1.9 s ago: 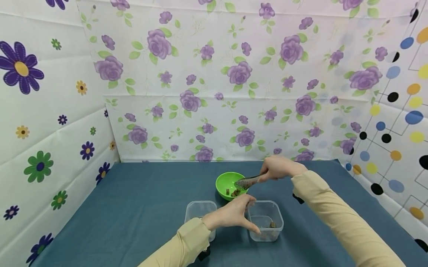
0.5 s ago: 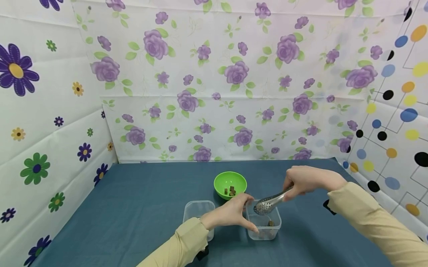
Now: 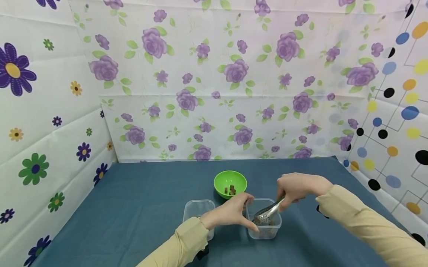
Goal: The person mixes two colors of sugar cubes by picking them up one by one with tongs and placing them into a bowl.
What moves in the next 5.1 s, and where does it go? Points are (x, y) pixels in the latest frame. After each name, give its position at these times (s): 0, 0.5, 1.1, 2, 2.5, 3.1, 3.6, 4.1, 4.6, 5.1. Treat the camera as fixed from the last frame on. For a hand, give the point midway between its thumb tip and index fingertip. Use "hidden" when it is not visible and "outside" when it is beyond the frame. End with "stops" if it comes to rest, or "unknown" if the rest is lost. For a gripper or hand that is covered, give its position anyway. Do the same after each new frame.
metal tongs: (271, 210) (268, 212) (267, 214) (266, 212) (266, 213) (267, 211) (274, 205) (277, 198) (277, 187) (270, 177)
brown sugar cube: hidden hidden hidden hidden hidden hidden (258, 214) (260, 206) (260, 193) (252, 182)
right hand: (277, 209) (273, 210) (274, 211) (272, 210) (271, 211) (276, 207) (283, 203) (285, 197) (283, 185) (273, 176)

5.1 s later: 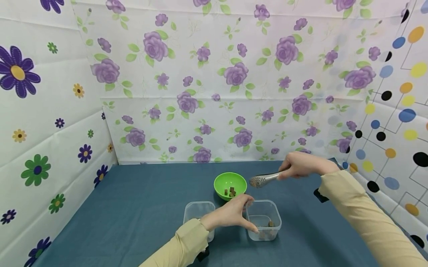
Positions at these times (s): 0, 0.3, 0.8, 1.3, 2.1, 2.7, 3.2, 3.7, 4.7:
metal tongs: (270, 178) (260, 177) (254, 178) (254, 176) (269, 183) (272, 203) (269, 213) (267, 215) (265, 215)
brown sugar cube: (252, 183) (244, 183) (239, 183) hidden hidden hidden hidden hidden hidden
right hand: (273, 177) (265, 177) (260, 178) (259, 177) (281, 183) (283, 198) (278, 205) (274, 208) (273, 207)

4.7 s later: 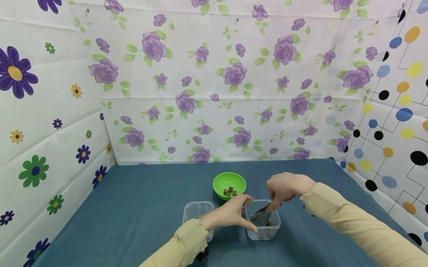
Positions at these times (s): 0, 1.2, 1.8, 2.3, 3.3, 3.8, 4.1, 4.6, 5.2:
metal tongs: (263, 214) (270, 201) (268, 179) (252, 176) (246, 177) (261, 175) (270, 182) (269, 205) (267, 214)
brown sugar cube: hidden (258, 209) (254, 187) (239, 182) hidden hidden hidden hidden hidden
right hand: (272, 207) (282, 196) (277, 179) (260, 176) (255, 175) (269, 177) (279, 181) (280, 199) (274, 208)

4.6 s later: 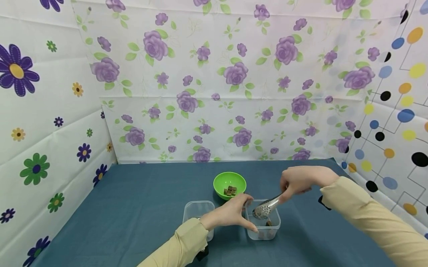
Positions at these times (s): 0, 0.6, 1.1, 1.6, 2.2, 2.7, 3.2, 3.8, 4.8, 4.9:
metal tongs: (270, 205) (267, 214) (267, 216) (268, 218) (268, 212) (273, 204) (278, 194) (268, 175) (252, 177) (253, 177)
brown sugar cube: hidden hidden hidden hidden hidden (260, 215) (262, 202) (251, 182) hidden hidden
right hand: (281, 199) (275, 208) (273, 210) (273, 213) (278, 206) (284, 201) (288, 191) (274, 176) (257, 177) (258, 177)

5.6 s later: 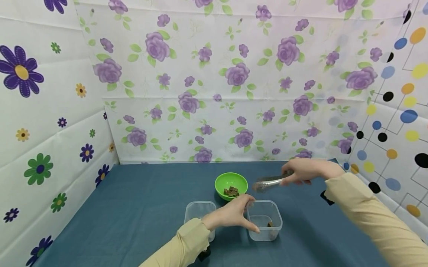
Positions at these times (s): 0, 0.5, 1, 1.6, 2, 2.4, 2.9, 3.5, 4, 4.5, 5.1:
metal tongs: (272, 181) (275, 196) (272, 210) (270, 216) (267, 216) (270, 219) (270, 216) (274, 209) (277, 204) (277, 191) (256, 178)
brown sugar cube: (270, 224) (270, 224) (270, 224) hidden hidden hidden hidden (261, 220) (262, 214) (258, 198) (239, 184)
right hand: (276, 181) (286, 194) (281, 204) (275, 210) (273, 213) (276, 214) (277, 212) (284, 207) (287, 203) (287, 191) (262, 179)

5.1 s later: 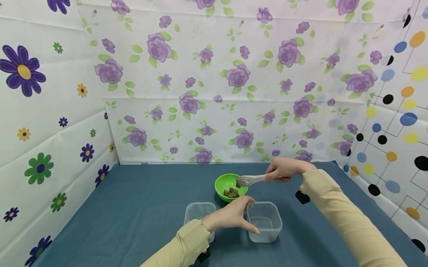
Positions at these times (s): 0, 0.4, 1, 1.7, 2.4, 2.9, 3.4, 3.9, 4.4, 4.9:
metal tongs: (256, 179) (251, 183) (263, 176) (270, 181) (281, 199) (275, 209) (273, 215) (271, 213) (272, 217) (273, 211)
right hand: (262, 180) (254, 183) (263, 182) (270, 179) (286, 200) (284, 205) (281, 211) (278, 210) (279, 214) (281, 206)

